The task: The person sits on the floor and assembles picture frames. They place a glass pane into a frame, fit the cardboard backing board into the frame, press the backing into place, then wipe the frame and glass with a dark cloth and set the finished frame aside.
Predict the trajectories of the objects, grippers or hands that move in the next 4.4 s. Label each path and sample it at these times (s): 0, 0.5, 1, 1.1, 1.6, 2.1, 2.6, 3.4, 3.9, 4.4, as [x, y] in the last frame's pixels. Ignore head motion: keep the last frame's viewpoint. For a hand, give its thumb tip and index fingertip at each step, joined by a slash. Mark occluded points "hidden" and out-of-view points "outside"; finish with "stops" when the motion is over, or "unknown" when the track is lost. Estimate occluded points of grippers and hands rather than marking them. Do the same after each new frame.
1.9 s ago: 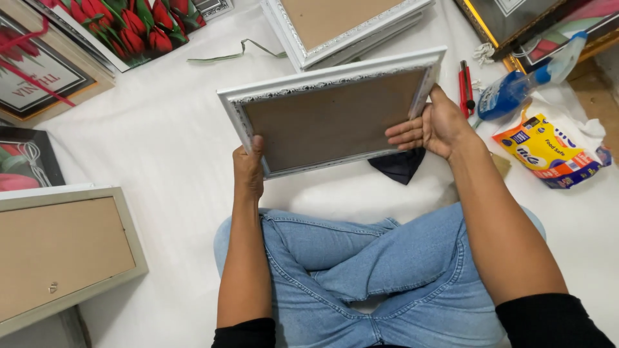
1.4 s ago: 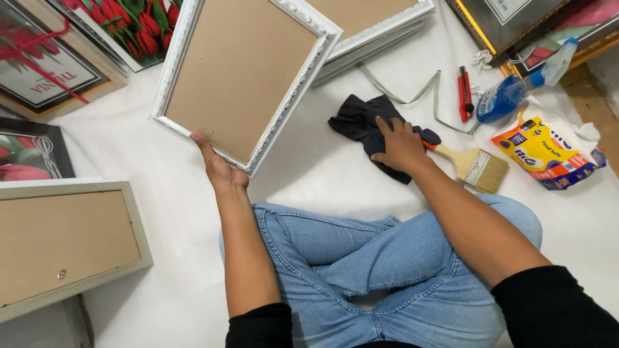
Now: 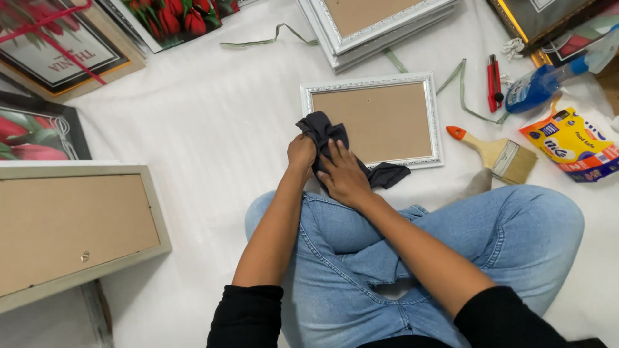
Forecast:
dark cloth: [339, 150] [406, 123] [351, 119] [379, 110] [332, 121] [390, 98] [428, 119] [332, 114] [351, 145] [373, 132]
left hand: [310, 128]/[308, 133] [313, 132]/[306, 137] [311, 128]/[304, 139] [313, 130]/[303, 138] [304, 122]/[305, 138] [313, 133]/[302, 141] [310, 132]/[298, 136] [281, 104]/[298, 132] [287, 105]/[303, 135] [288, 104]/[305, 138]
right hand: [321, 174]/[323, 157] [388, 126]/[412, 116] [340, 130]/[348, 107] [365, 120]/[378, 99] [311, 128]/[317, 106] [378, 99]/[384, 83] [415, 135]/[429, 114] [313, 127]/[309, 109] [338, 170]/[335, 148] [348, 139]/[363, 117]

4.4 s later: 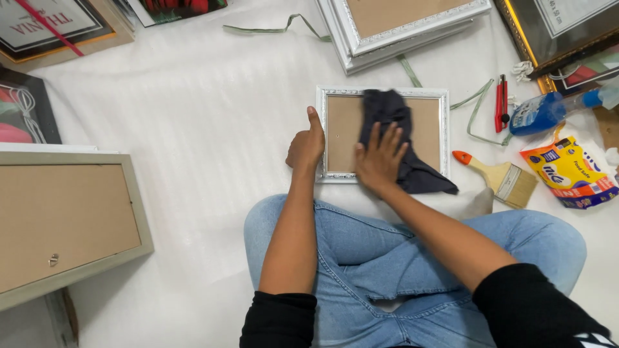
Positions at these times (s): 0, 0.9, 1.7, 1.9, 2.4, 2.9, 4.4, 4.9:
white ornate picture frame with beige back: [383, 135] [386, 139] [384, 141] [384, 140] [385, 141] [388, 139] [390, 147] [402, 95]
dark cloth: [397, 143] [451, 100] [411, 162] [441, 151] [449, 149] [388, 136] [528, 141] [528, 141]
left hand: [309, 107]/[320, 142] [329, 134]/[315, 145] [326, 135]/[312, 142] [326, 135]/[312, 141] [327, 135]/[312, 141] [319, 113]/[316, 140] [326, 119]/[316, 149] [303, 81]/[315, 108]
right hand: [360, 145]/[378, 123] [431, 111]/[432, 94] [382, 200]/[381, 167] [398, 171]/[422, 146] [412, 164]/[441, 138] [332, 158]/[330, 131] [438, 126]/[456, 124] [523, 61]/[480, 73]

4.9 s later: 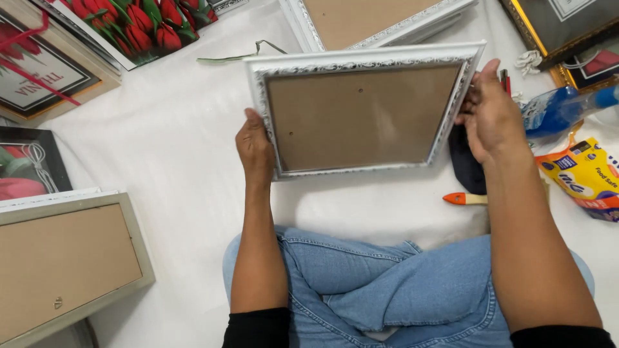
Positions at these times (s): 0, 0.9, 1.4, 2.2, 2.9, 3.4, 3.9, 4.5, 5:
white ornate picture frame with beige back: [362, 114] [382, 136] [370, 142] [367, 143] [365, 145] [364, 144] [363, 144] [359, 150] [366, 147]
dark cloth: [466, 162] [466, 162] [466, 162] [451, 151] [286, 207] [259, 198] [335, 148] [237, 152] [319, 196]
left hand: [249, 113]/[272, 135] [301, 138]/[295, 128] [311, 154]/[297, 150] [300, 148]/[287, 156] [299, 147]/[287, 143] [294, 149]/[286, 137] [297, 146]/[290, 140] [284, 122]/[288, 141] [301, 140]/[289, 144]
right hand: [498, 64]/[456, 77] [472, 132]/[469, 101] [436, 127]/[445, 114] [477, 138]/[503, 118] [367, 156]/[380, 127] [303, 177]/[308, 146] [394, 123]/[423, 100] [299, 137]/[298, 110] [379, 171]/[384, 139]

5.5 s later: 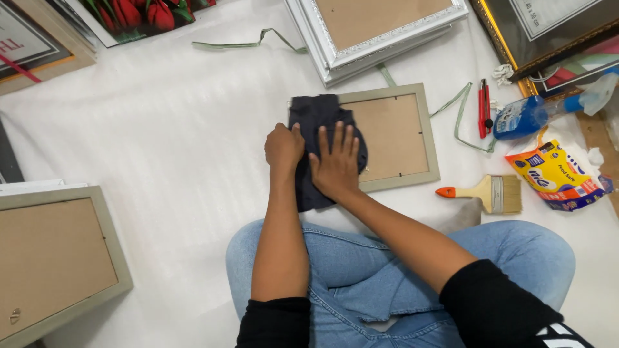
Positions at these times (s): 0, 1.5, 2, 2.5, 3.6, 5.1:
dark cloth: [325, 148] [345, 138] [429, 141] [434, 140] [377, 149] [349, 120]
left hand: [295, 128]/[286, 136] [298, 131]/[283, 132] [295, 130]/[282, 131] [299, 131]/[288, 133] [307, 134]/[288, 133] [281, 39]/[273, 18]
right hand: [311, 156]/[323, 128] [339, 142]/[341, 115] [427, 145]/[435, 124] [400, 149]/[414, 118] [342, 168]/[336, 148] outside

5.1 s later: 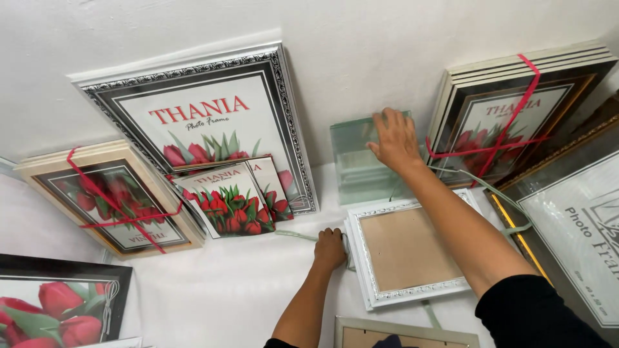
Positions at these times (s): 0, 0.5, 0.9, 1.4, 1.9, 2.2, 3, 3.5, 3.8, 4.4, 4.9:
white ornate picture frame with beige back: [406, 340] [406, 340] [406, 340] [406, 340] [406, 340] [406, 340] [406, 340] [406, 340] [406, 340] outside outside
dark cloth: [389, 342] [389, 342] [389, 342] [389, 342] [389, 342] [389, 342] [389, 342] outside outside outside outside
clear glass pane: [373, 158] [369, 157] [369, 158] [366, 163] [448, 181] outside outside [378, 338] [397, 328] [429, 343] [431, 340]
left hand: [340, 254]/[337, 238] [338, 251]/[335, 238] [338, 250]/[336, 240] [335, 245]/[335, 239] [331, 262]/[330, 252] outside/[370, 347] [315, 309]/[334, 306] [300, 322]/[314, 308] [338, 347]/[357, 329] outside [348, 336]/outside
right hand: [372, 143]/[375, 115] [383, 132]/[408, 125] [377, 143]/[404, 133] [387, 124]/[394, 128] [546, 197]/[545, 205] [500, 314]/[506, 325] outside/[452, 346] outside/[458, 345] outside outside outside

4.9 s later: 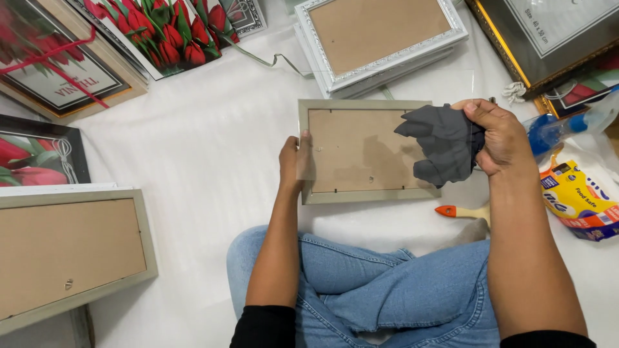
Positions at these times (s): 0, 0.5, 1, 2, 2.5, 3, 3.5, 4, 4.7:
white ornate picture frame with beige back: [368, 152] [247, 167] [251, 157] stops
dark cloth: [442, 143] [441, 138] [437, 149] [480, 127] [383, 163] [416, 156] [394, 166] [394, 172] [388, 173]
clear glass pane: [389, 128] [402, 125] [389, 137] [406, 147] [374, 149] [373, 155] stops
left hand: [304, 131]/[308, 150] [174, 159]/[183, 172] [188, 150]/[191, 166] [316, 136]/[332, 136] [319, 132]/[336, 138] [314, 131]/[341, 137] stops
right hand: [469, 109]/[460, 106] [484, 104]/[471, 102] [460, 113]/[451, 112] [506, 106]/[507, 87] [348, 176]/[359, 147] [390, 143]/[406, 128] [366, 169]/[382, 136] [367, 174]/[383, 138] [362, 173]/[381, 138]

